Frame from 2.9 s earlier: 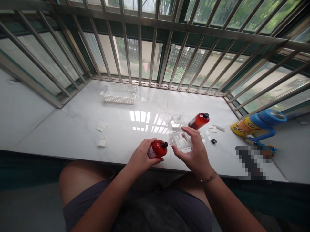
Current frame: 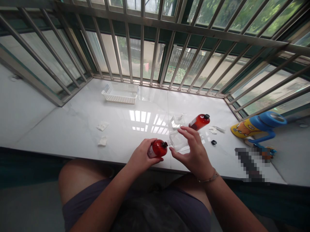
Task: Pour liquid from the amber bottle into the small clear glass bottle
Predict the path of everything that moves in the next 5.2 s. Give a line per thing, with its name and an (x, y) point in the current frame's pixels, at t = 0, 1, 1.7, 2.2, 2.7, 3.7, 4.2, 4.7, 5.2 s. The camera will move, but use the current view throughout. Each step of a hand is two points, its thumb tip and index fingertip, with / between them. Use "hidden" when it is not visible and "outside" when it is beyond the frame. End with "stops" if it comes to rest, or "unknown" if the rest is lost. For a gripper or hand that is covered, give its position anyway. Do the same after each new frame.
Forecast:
amber bottle with label: (158, 149) (158, 149) (158, 149) (158, 149) (158, 149) (157, 149) (156, 149) (152, 145) (146, 128)
small clear glass bottle: (179, 140) (178, 141) (177, 141) (175, 141) (175, 142) (173, 141) (174, 143) (188, 148) (197, 149)
left hand: (161, 160)/(158, 140) (162, 160)/(158, 140) (161, 160)/(158, 140) (162, 160)/(158, 140) (161, 160)/(158, 140) (161, 160)/(157, 140) (161, 159)/(156, 140) (158, 154)/(152, 137) (153, 134)/(144, 119)
right hand: (174, 146)/(179, 130) (173, 146)/(177, 131) (174, 147)/(176, 131) (173, 147)/(174, 132) (173, 147)/(173, 133) (170, 147)/(172, 131) (170, 148)/(179, 132) (199, 148)/(189, 140) (197, 149)/(202, 144)

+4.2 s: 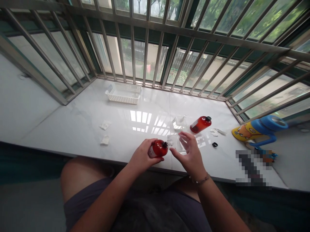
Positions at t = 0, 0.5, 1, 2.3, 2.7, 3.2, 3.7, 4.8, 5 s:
amber bottle with label: (158, 149) (153, 145) (148, 128) (141, 115) stops
small clear glass bottle: (177, 143) (190, 148) (198, 150) (200, 148) (200, 148) (200, 148) (200, 148) (205, 146) (208, 146)
small white tissue piece: (105, 125) (105, 125) (105, 125) (105, 125) (105, 125) (105, 125) (111, 127) (141, 142) (144, 142)
left hand: (163, 159)/(158, 140) (160, 154)/(154, 137) (155, 134)/(147, 119) (142, 134)/(138, 126) (137, 157)/(155, 155) (104, 127)/(105, 128) (115, 126)/(114, 127) (138, 141)/(141, 142) (140, 141)/(144, 141)
right hand: (172, 149)/(181, 133) (200, 149)/(191, 141) (199, 151)/(203, 146) (199, 181)/(215, 162) (160, 211)/(163, 174) (177, 185)/(176, 175) (174, 188)/(171, 181) (207, 151)/(211, 143) (209, 152)/(216, 144)

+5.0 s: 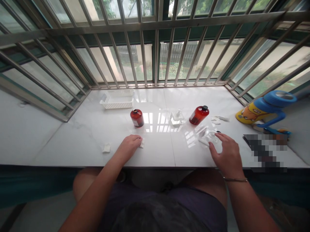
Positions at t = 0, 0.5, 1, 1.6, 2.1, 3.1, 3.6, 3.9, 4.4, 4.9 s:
small white tissue piece: (142, 144) (144, 143) (150, 143) (170, 149) (184, 158) (148, 145) (179, 133) (195, 134) (158, 140) (158, 134)
left hand: (139, 143)/(143, 143) (142, 143)/(145, 145) (148, 144)/(151, 147) (167, 149)/(171, 151) (181, 159)/(183, 158) (145, 145)/(148, 144) (177, 134)/(176, 136) (193, 134)/(191, 135) (155, 140)/(155, 141) (156, 134)/(157, 134)
right hand: (210, 143)/(215, 134) (198, 149)/(199, 144) (198, 149)/(198, 145) (199, 149)/(198, 145) (200, 149)/(199, 145) stops

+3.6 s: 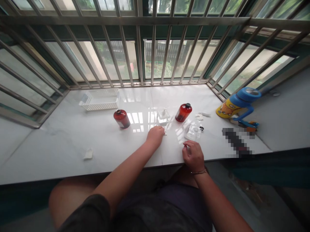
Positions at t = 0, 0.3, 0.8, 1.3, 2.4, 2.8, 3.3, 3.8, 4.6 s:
small white tissue piece: (165, 133) (179, 132) (143, 141) (144, 135) (106, 144) (158, 143) (172, 144) (95, 138) (93, 137)
left hand: (163, 133)/(163, 135) (178, 132)/(177, 133) (141, 141)/(142, 142) (142, 135)/(144, 135) (104, 146)/(105, 144) (157, 144)/(157, 144) (170, 146)/(170, 146) (95, 138)/(97, 137) (129, 121)/(118, 113)
right hand: (185, 147)/(183, 144) (186, 147)/(184, 144) (186, 148)/(184, 145) (185, 147)/(184, 145) (190, 149)/(191, 145) (210, 156)/(213, 153) (213, 165)/(219, 163) (180, 159)/(182, 154) (207, 134)/(208, 128)

